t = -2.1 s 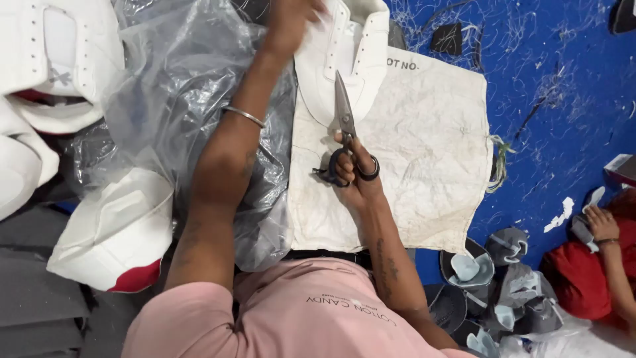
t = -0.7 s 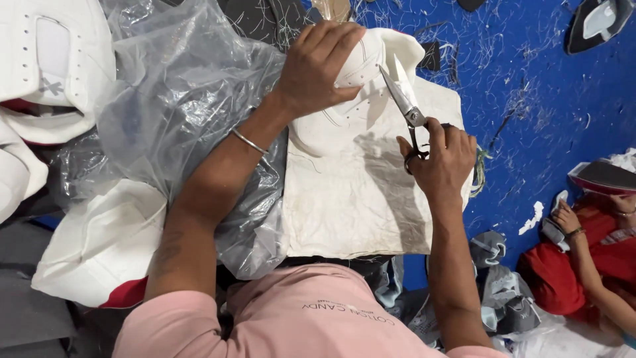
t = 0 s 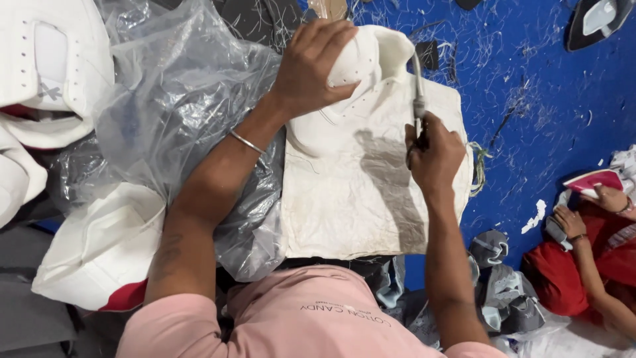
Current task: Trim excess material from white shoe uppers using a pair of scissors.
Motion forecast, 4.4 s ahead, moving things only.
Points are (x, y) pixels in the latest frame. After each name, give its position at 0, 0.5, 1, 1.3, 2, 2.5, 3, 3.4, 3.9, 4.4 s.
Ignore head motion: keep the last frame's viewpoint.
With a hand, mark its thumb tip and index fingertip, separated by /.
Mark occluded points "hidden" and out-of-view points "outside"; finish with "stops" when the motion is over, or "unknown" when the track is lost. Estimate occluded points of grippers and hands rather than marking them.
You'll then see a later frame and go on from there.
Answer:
black-handled metal scissors: (419, 107) (411, 96) (406, 100) (410, 143) (359, 187) (371, 188) (371, 190) (366, 186) (365, 186) (361, 186)
white shoe upper with red heel: (350, 87) (334, 45) (350, 122) (354, 126) (361, 126) (360, 123) (360, 118) (355, 119) stops
left hand: (356, 81)/(351, 28) (330, 54)/(326, 37) (350, 98)/(339, 93) (334, 157)/(321, 137) (351, 139)/(350, 140) (335, 151)/(332, 154) (350, 119)/(346, 123) (333, 149)/(334, 152) (333, 114)/(327, 113) (329, 145)/(325, 149)
right hand: (408, 126)/(423, 115) (378, 118)/(392, 106) (397, 130)/(411, 114) (387, 165)/(394, 159) (371, 199)/(351, 206) (386, 197)/(362, 208) (381, 199)/(359, 207) (378, 196)/(356, 203) (371, 198)/(351, 201) (364, 195)/(346, 201)

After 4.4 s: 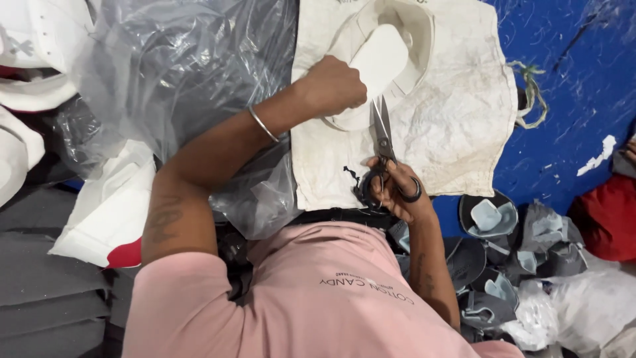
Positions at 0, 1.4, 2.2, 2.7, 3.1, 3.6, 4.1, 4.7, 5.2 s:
black-handled metal scissors: (385, 145) (369, 141) outside outside outside outside outside outside outside
white shoe upper with red heel: (376, 62) (369, 65) (383, 55) outside (427, 5) outside outside outside outside
left hand: (349, 96)/(344, 102) (349, 54)/(348, 54) (365, 15)/outside (355, 25)/outside outside outside outside outside outside
right hand: (388, 157)/(367, 162) (386, 157)/(354, 153) outside (440, 15)/outside outside outside outside (465, 38)/outside (443, 14)/outside

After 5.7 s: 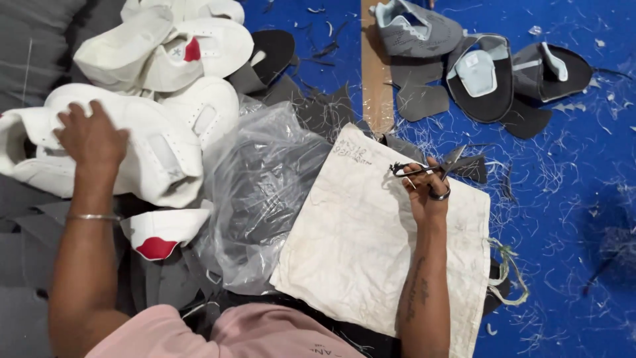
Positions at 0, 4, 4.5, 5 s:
black-handled metal scissors: (440, 169) (416, 195) (397, 206) (402, 188)
left hand: (126, 134)/(93, 111) outside outside unknown
right hand: (426, 174)/(429, 158) (405, 211)/(407, 198) (389, 211)/(390, 201) (389, 194)/(390, 186)

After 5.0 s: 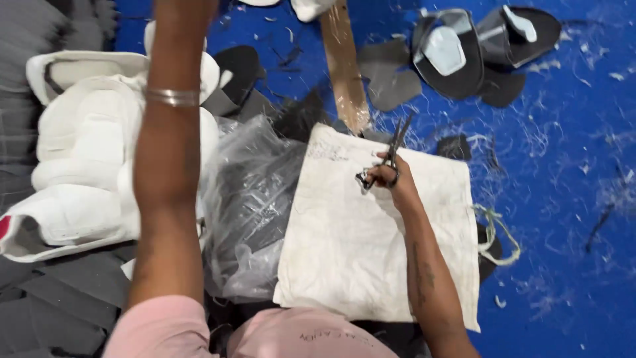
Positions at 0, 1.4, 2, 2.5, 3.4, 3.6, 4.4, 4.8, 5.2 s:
black-handled metal scissors: (391, 157) (335, 71) (340, 60) (389, 60) (431, 249) (432, 235) (443, 203) (446, 169) (451, 197)
white shoe upper with red heel: hidden (284, 103) (210, 91) (327, 109) (374, 209) (378, 205) (381, 171) (365, 167) (350, 124)
white shoe upper: hidden (318, 61) (331, 49) (335, 90) stops
right hand: (379, 166)/(379, 157) (321, 80)/(345, 76) (327, 76)/(346, 70) (388, 73)/(372, 85) (396, 255)/(408, 253) (407, 240)/(409, 230) (430, 218)/(447, 210) (448, 183)/(455, 182) (423, 209)/(438, 215)

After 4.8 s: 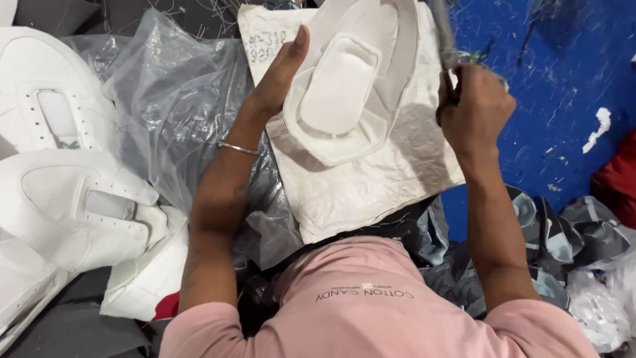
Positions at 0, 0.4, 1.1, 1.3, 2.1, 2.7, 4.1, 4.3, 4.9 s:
black-handled metal scissors: (449, 58) (450, 89) (361, 7) outside (386, 4) (408, 86) (454, 96) (462, 107) (400, 113)
white shoe upper with red heel: (348, 82) (304, 13) hidden hidden hidden hidden hidden hidden hidden
white shoe upper with red heel: outside outside outside outside (329, 21) (295, 72) (340, 105) (371, 57) (302, 42)
left hand: (301, 31)/(338, 37) (235, 13)/(235, 9) outside outside outside (256, 29)/(270, 29) (268, 8)/(269, 9) (266, 16)/(284, 38) (255, 38)/(263, 10)
right hand: (451, 76)/(464, 75) (419, 110)/(434, 111) (351, 39)/(366, 23) outside (384, 40)/outside (380, 117)/(387, 93) (415, 116)/(422, 89) (434, 113)/(432, 86) (378, 131)/(404, 116)

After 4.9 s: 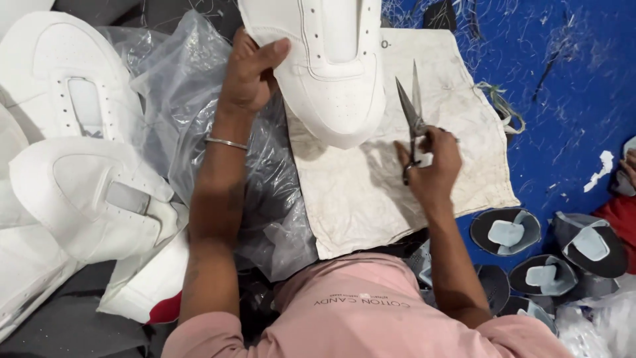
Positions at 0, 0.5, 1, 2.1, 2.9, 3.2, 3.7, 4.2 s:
black-handled metal scissors: (417, 127) (415, 116) (410, 122) (381, 143) (353, 155) (341, 151) (336, 151) (332, 154)
white shoe upper with red heel: (326, 55) (323, 69) (325, 60) (328, 60) (313, 101) (309, 95) stops
left hand: (288, 48)/(296, 22) (297, 65)/(306, 36) (300, 58)/(308, 34) (309, 71)/(302, 72) (324, 86)/(315, 89) (328, 97)/(320, 100) (326, 85)/(318, 95) (319, 82)/(313, 95)
right hand: (395, 144)/(422, 131) (417, 124)/(429, 110) (415, 133)/(424, 124) (367, 161)/(379, 152) (379, 163)/(350, 180) (361, 163)/(342, 176) (360, 161)/(335, 176) (350, 170)/(332, 179)

